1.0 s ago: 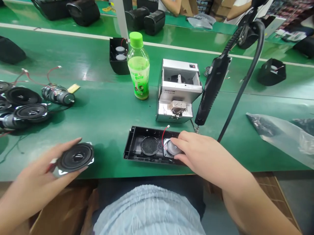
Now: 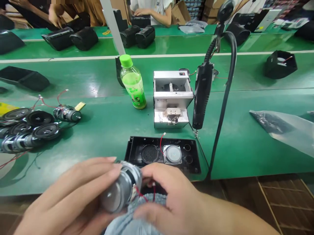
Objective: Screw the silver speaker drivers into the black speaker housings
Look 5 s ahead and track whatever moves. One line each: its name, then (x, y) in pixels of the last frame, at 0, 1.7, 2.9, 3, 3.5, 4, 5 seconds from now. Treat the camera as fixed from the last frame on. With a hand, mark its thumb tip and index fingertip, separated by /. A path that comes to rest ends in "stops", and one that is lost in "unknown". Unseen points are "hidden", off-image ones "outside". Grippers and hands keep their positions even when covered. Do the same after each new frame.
silver speaker driver with red wire: (122, 186) (153, 149) (138, 146) (138, 146) hidden hidden hidden
black electric screwdriver: (203, 93) (204, 90) (281, 89) (264, 85) (192, 58) (249, 89) (240, 110)
left hand: (110, 206)/(108, 175) (154, 158)/(157, 145) (171, 148)/(186, 132) (166, 144)/(173, 118) (165, 151)/(167, 153) (169, 155)/(172, 151) (172, 153)/(173, 150)
right hand: (131, 229)/(136, 186) (193, 98)/(199, 87) unknown

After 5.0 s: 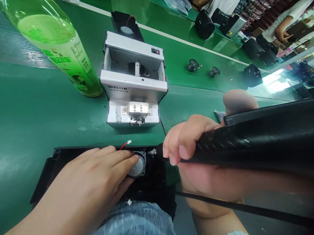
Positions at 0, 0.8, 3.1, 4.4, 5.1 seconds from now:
black electric screwdriver: hidden (217, 140) hidden (224, 151) hidden
left hand: (132, 170)/(136, 162) (132, 169)/(137, 165) (138, 178)/(139, 157) (132, 175)/(135, 164) (133, 174)/(136, 162)

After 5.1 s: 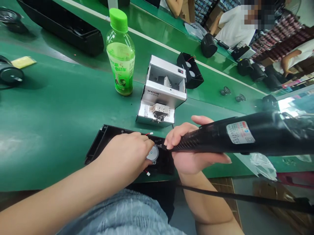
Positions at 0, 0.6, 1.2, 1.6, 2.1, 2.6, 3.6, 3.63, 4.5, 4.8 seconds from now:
black electric screwdriver: (233, 135) hidden (268, 145) (235, 177) (218, 170) (215, 173) (216, 211) (214, 210) (264, 195) (282, 111)
left hand: (146, 160)/(149, 151) (145, 160)/(148, 154) (146, 161)/(148, 154) (147, 160)/(150, 152) (148, 161)/(150, 151) (149, 162)/(150, 151) (148, 161)/(146, 159) (148, 160)/(146, 159) (147, 159)/(146, 156) (147, 159)/(149, 151)

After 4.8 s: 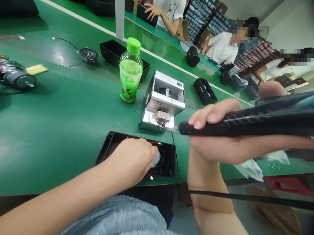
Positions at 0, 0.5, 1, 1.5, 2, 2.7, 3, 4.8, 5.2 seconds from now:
black electric screwdriver: (250, 119) (218, 91) (201, 111) (184, 130) (175, 127) (179, 125) (183, 121) (188, 181) (185, 172)
left hand: (149, 162)/(152, 155) (149, 182)/(155, 170) (147, 180)/(154, 170) (149, 178)/(155, 168) (149, 179)/(155, 169) (148, 176)/(154, 167) (148, 175)/(154, 167) (136, 157)/(137, 162) (135, 157)/(135, 163)
right hand: outside/(259, 87) (255, 98)/(201, 70) unknown

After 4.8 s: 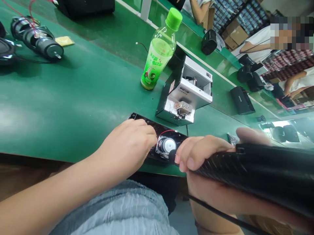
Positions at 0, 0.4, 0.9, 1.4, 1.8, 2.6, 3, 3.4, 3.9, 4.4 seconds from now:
black electric screwdriver: (253, 171) (238, 162) (234, 175) (255, 206) (249, 203) (297, 136) outside (302, 52) (300, 95) (266, 85)
left hand: (153, 143)/(153, 148) (152, 142)/(151, 148) (153, 144)/(152, 149) (146, 143)/(151, 145) (146, 141)/(148, 143) (142, 142)/(144, 145) (143, 137)/(145, 140) (144, 135)/(147, 139) (141, 140)/(148, 139) (146, 136)/(149, 139)

